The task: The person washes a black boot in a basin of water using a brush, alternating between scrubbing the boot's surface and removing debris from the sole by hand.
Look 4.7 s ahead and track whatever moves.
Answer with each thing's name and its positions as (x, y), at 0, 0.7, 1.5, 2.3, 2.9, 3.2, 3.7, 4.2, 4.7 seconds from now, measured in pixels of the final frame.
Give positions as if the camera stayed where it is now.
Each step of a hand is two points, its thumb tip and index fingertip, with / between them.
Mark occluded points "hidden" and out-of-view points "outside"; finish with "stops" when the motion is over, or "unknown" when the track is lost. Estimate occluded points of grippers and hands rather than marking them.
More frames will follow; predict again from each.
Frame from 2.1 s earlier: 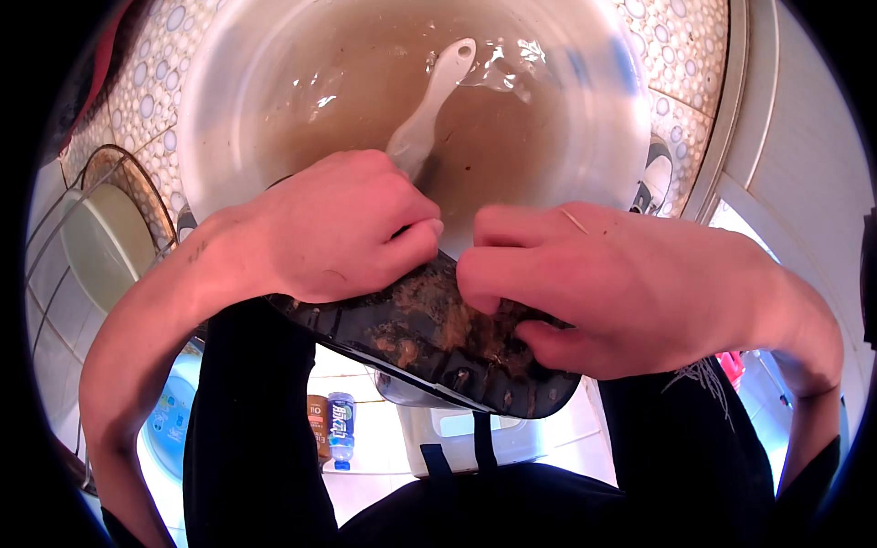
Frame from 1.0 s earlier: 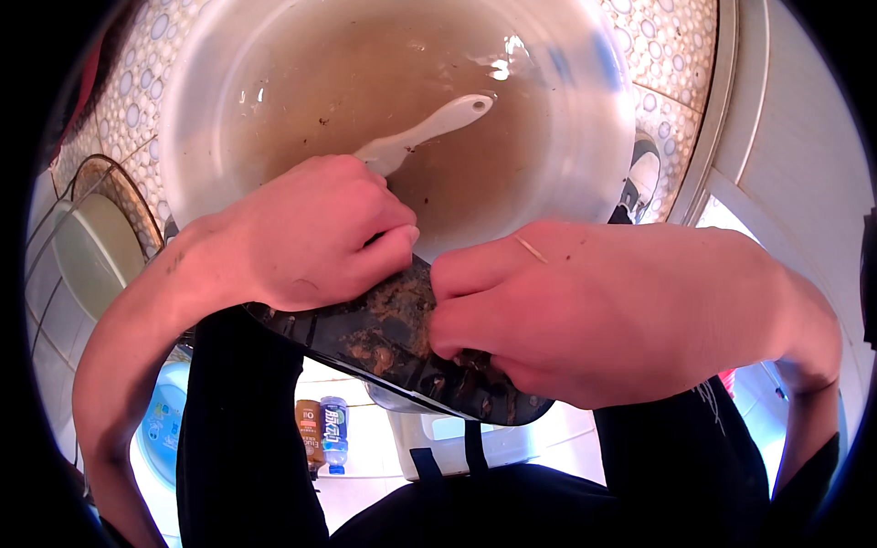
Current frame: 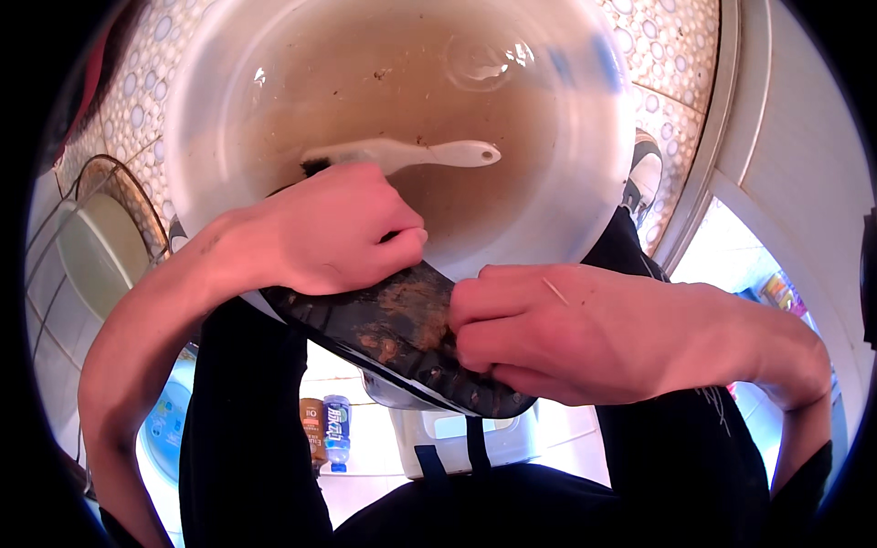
wooden toothpick: (554, 290) (554, 207) (455, 188) (458, 179) (465, 245) (456, 235) (473, 228) (490, 222) (506, 216)
clump of muddy debris: hidden hidden hidden hidden hidden hidden (468, 263) (467, 255) (480, 248)
left hand: (403, 235)/(367, 243) (399, 239)/(372, 247) (407, 223)/(383, 243) (410, 233)/(396, 240) (414, 226)/(387, 240) (405, 232)/(381, 230) (414, 224)/(385, 238) (407, 220)/(372, 239) (403, 219)/(376, 231)
right hand: (511, 373)/(484, 362) (491, 314)/(463, 312) (462, 304)/(467, 295) (434, 296)/(410, 298) (431, 333)/(422, 312) (449, 329)/(452, 312) (478, 262)/(475, 252) (480, 275)/(476, 273) (483, 341)/(482, 305)

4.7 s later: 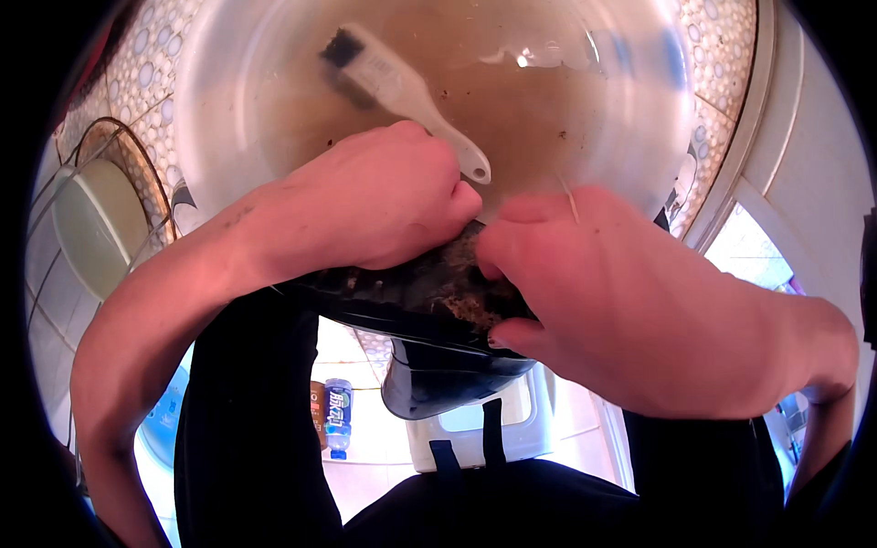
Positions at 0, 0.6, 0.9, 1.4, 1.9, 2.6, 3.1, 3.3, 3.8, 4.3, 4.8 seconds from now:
black rubber boot: (438, 321) (442, 320) (423, 292) (434, 299) (470, 322) (452, 335) (450, 330) (448, 328) (445, 328) (448, 321) (452, 313)
wooden toothpick: (570, 200) hidden hidden hidden hidden (650, 271) (640, 266) (633, 277) (642, 270) (654, 285) (664, 277)
clump of muddy debris: (542, 232) (565, 223) (508, 187) (561, 181) (605, 253) hidden hidden hidden hidden hidden hidden
left hand: (446, 194)/(413, 206) (465, 192)/(425, 209) (468, 100)/(485, 153) (492, 144)/(477, 206) (430, 224)/(401, 225) (410, 244)/(399, 231) (418, 236)/(408, 222) (415, 235)/(404, 223) (413, 238)/(405, 222) (424, 224)/(412, 216) (430, 222)/(415, 213)
right hand: (535, 334)/(538, 294) (553, 261)/(560, 242) (474, 228)/(480, 226) (537, 187)/(521, 207) (602, 267)/(576, 269) (609, 350)/(577, 338) (618, 336)/(588, 328) (611, 343)/(583, 338) (602, 353)/(564, 336) (585, 358)/(570, 326) (565, 370)/(577, 321)

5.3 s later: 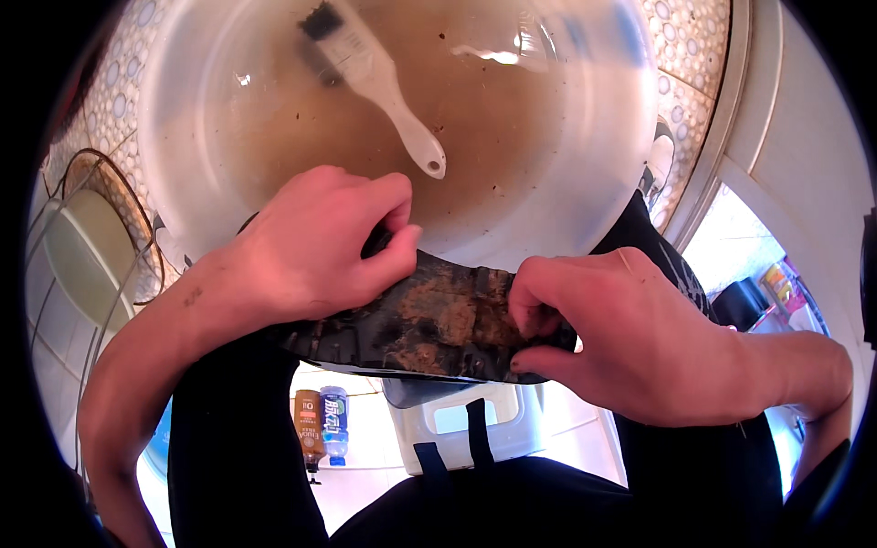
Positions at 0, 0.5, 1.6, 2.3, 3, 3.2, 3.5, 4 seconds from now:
black rubber boot: (417, 322) (424, 336) (423, 325) (429, 337) (424, 333) (417, 332) (420, 325) hidden
wooden toothpick: (625, 260) hidden (592, 261) (638, 218) (641, 316) (639, 330) (613, 275) (616, 286)
clump of muddy debris: hidden (574, 278) hidden (565, 294) hidden hidden hidden hidden
right hand: (524, 361)/(538, 324) (555, 323)/(550, 292) (537, 339)/(522, 316) (567, 325)/(535, 309) (574, 361)/(540, 339) (563, 363)/(527, 336) (551, 347)/(531, 329) (559, 378)/(543, 356)

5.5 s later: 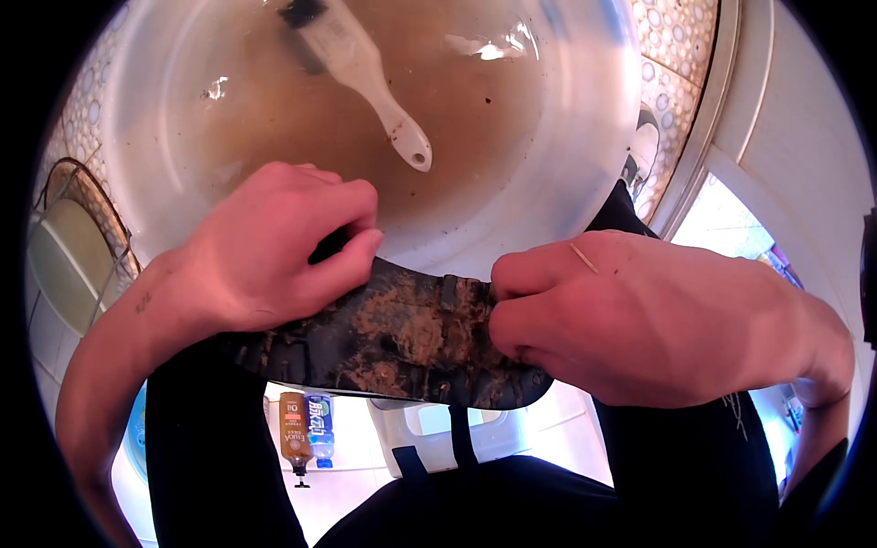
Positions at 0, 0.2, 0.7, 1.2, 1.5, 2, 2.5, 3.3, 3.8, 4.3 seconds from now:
black rubber boot: (389, 340) (388, 338) (390, 336) (389, 335) (389, 337) (393, 338) (398, 336) (583, 519) stops
wooden toothpick: (584, 258) (606, 259) (596, 273) (591, 249) (590, 279) hidden hidden hidden hidden hidden
clump of muddy debris: hidden hidden hidden hidden hidden (548, 291) (544, 250) (757, 370) hidden hidden
left hand: (352, 238)/(342, 234) (356, 239)/(342, 233) (357, 239)/(340, 235) (354, 237)/(338, 233) (357, 238)/(340, 234) (356, 239)/(342, 234) (354, 237)/(343, 228) (402, 146)/(390, 105) (782, 455)/(694, 383) (181, 408)/(160, 341)
right hand: (557, 352)/(548, 344) (564, 354)/(550, 342) (564, 372)/(555, 353) (561, 366)/(555, 350) (552, 388)/(548, 371) (550, 342)/(558, 328) (522, 299)/(519, 306) (772, 361)/(768, 363) (684, 375)/(684, 383) (806, 378)/(816, 365)

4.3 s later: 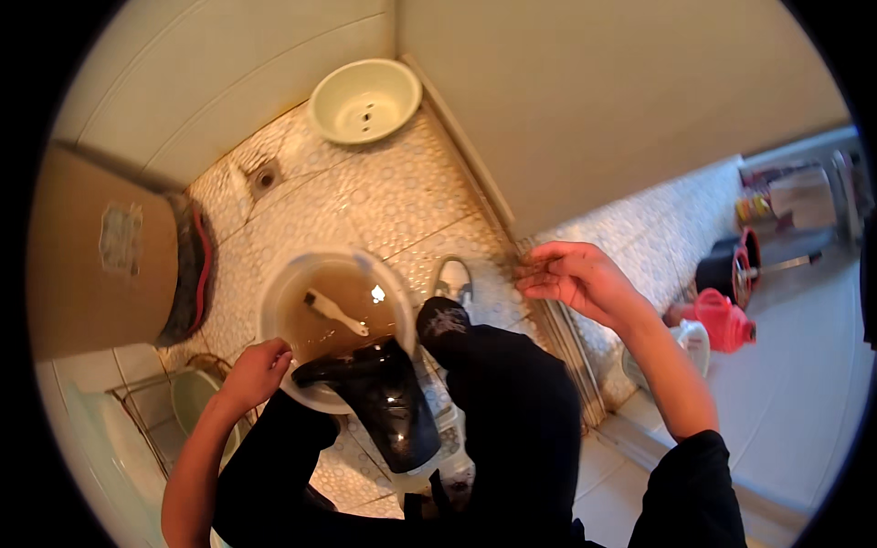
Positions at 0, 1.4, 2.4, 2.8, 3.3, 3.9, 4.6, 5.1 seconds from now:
black rubber boot: (384, 397) (387, 396) (397, 398) (390, 384) (386, 396) (393, 388) (387, 378) (391, 389)
white brush with black bristles: (334, 312) (345, 317) (348, 335) (357, 301) (349, 304) (361, 304) (341, 301) (339, 318)
left hand: (287, 352)/(285, 351) (343, 347)/(343, 362) (344, 344)/(347, 351) (337, 335)/(337, 346) (332, 316)/(333, 328) (330, 315)/(330, 330) (334, 330)/(336, 341) (338, 339)/(345, 351)
right hand: (548, 258)/(525, 249) (350, 313)/(348, 311) (353, 339)/(350, 329) (361, 302)/(353, 290) (351, 310)/(351, 294) (354, 316)/(370, 320) (350, 307)/(362, 309) (342, 340)/(359, 325)

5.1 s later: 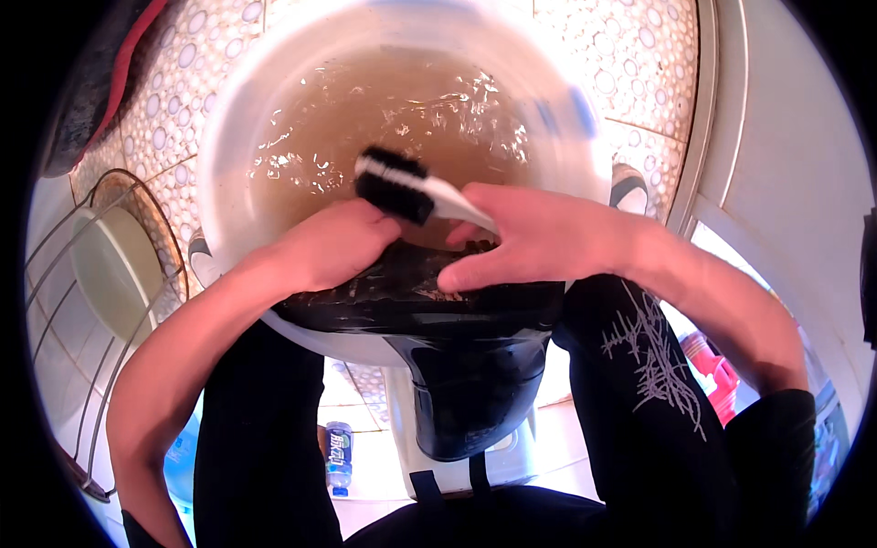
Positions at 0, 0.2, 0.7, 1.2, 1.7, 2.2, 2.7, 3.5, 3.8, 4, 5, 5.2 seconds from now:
black rubber boot: (459, 345) (451, 345) (446, 347) (445, 358) (447, 351) (449, 347) (449, 347) (449, 339) (440, 342) (444, 338) (465, 332) (458, 327)
white brush with black bristles: (436, 196) (431, 208) (418, 225) (416, 219) (426, 226) (424, 235) (436, 225) (471, 227) (448, 247) (466, 238) (443, 164) (492, 218)
left hand: (394, 221)/(388, 235) (389, 233)/(387, 245) (383, 247)/(371, 266) (386, 236)/(376, 260) (390, 244)/(376, 261) (388, 244)/(373, 273) (396, 244)/(379, 270) (383, 213)/(375, 233) (387, 200)/(383, 223) (384, 216)/(377, 227) (371, 304)/(377, 226) (368, 301)/(367, 227)
right hand: (444, 275)/(464, 221) (453, 312)/(473, 255) (449, 329)/(470, 248) (427, 330)/(465, 246) (464, 325)/(480, 254) (462, 318)/(502, 281) (470, 272)/(487, 247) (536, 247)/(500, 218) (532, 282)/(473, 233) (541, 330)/(486, 276) (442, 167)/(391, 139) (494, 232)/(445, 189)

